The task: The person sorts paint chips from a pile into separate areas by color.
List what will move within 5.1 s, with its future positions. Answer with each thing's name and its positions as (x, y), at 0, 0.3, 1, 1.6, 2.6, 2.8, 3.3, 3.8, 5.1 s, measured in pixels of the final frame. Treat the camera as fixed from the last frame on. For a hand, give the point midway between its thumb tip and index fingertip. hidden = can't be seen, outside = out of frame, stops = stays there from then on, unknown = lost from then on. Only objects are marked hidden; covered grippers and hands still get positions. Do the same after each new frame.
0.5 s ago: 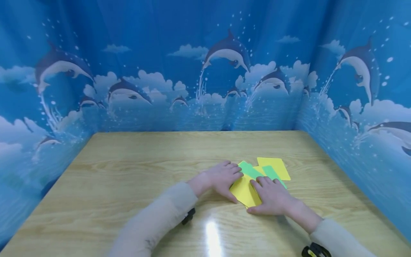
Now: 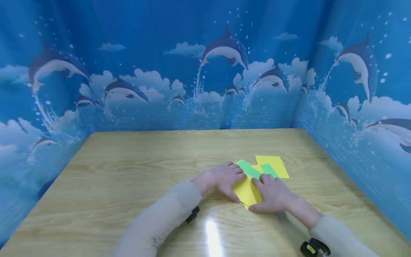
yellow paint chip: (247, 191) (247, 191) (247, 188) (241, 181) (195, 162) (193, 160) (190, 161) stops
left hand: (243, 189) (243, 189) (243, 187) (233, 180) (190, 164) (187, 163) (186, 162) (184, 164) (208, 161)
right hand: (251, 194) (251, 194) (251, 192) (248, 184) (206, 163) (203, 161) (199, 163) (196, 164) (225, 156)

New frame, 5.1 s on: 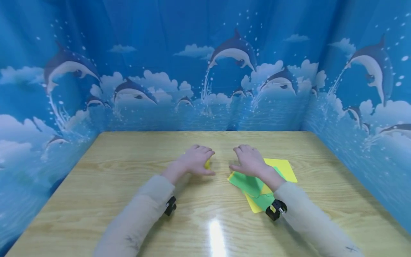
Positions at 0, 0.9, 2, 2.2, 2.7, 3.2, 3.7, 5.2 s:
green paint chip: (247, 183) (247, 178) (249, 180) (249, 180) (250, 181) (250, 180) (240, 175) (196, 192)
left hand: (214, 163) (240, 176) (245, 181) (246, 181) (246, 181) (245, 180) (233, 177) (191, 193)
right hand: (232, 158) (250, 178) (254, 184) (254, 184) (255, 183) (254, 181) (247, 178) (206, 192)

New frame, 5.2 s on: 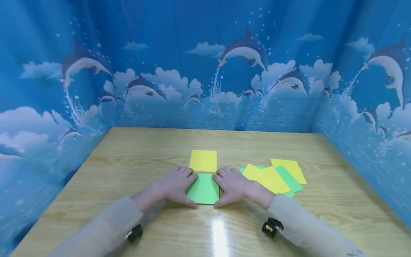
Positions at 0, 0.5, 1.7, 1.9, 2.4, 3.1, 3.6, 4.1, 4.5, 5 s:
left hand: (198, 191) (198, 191) (210, 181) (218, 179) (238, 179) (250, 179) stops
right hand: (212, 190) (210, 191) (230, 176) (241, 174) (260, 175) (259, 182) stops

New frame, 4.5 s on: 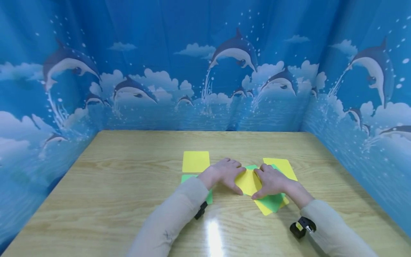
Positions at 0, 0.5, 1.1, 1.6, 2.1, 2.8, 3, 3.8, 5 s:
yellow paint chip: (248, 181) (249, 180) (238, 174) (220, 168) (208, 164) (198, 161) (198, 161) (197, 161) (194, 162)
left hand: (244, 182) (244, 181) (232, 176) (214, 169) (202, 166) (193, 161) (192, 161) (191, 162) (203, 160)
right hand: (253, 184) (252, 182) (243, 176) (227, 168) (215, 165) (204, 161) (203, 161) (202, 161) (220, 157)

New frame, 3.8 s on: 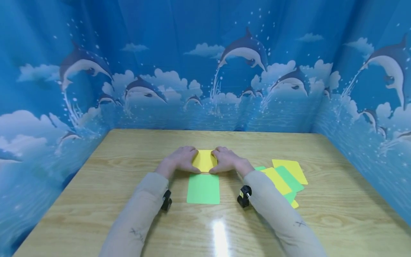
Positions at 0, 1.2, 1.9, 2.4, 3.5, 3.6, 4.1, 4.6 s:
yellow paint chip: (276, 180) (276, 180) (276, 180) (276, 180) (266, 182) (266, 182) (266, 183) (260, 183)
left hand: (199, 161) (210, 160) (229, 167) (246, 176) (262, 185) (261, 185) (261, 184) (254, 183)
right hand: (210, 161) (228, 157) (257, 167) (277, 180) (269, 183) (268, 183) (268, 182) (263, 184)

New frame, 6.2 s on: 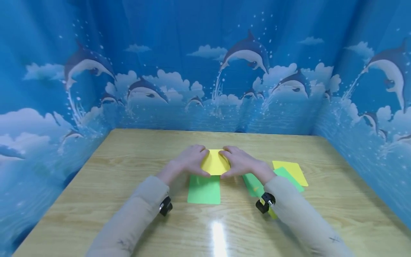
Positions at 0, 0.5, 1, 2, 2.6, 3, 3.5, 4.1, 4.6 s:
yellow paint chip: (215, 162) (208, 160) stops
green paint chip: (288, 178) (288, 178) (288, 178) (288, 178) (288, 178) (288, 178) (279, 180) (273, 182) (270, 187)
left hand: (209, 165) (202, 162) (200, 160) (204, 160) (221, 168) (234, 175) (250, 181) (260, 186) (263, 191)
right hand: (220, 164) (213, 161) (209, 161) (220, 159) (243, 166) (258, 170) (276, 179) (273, 183) (267, 189)

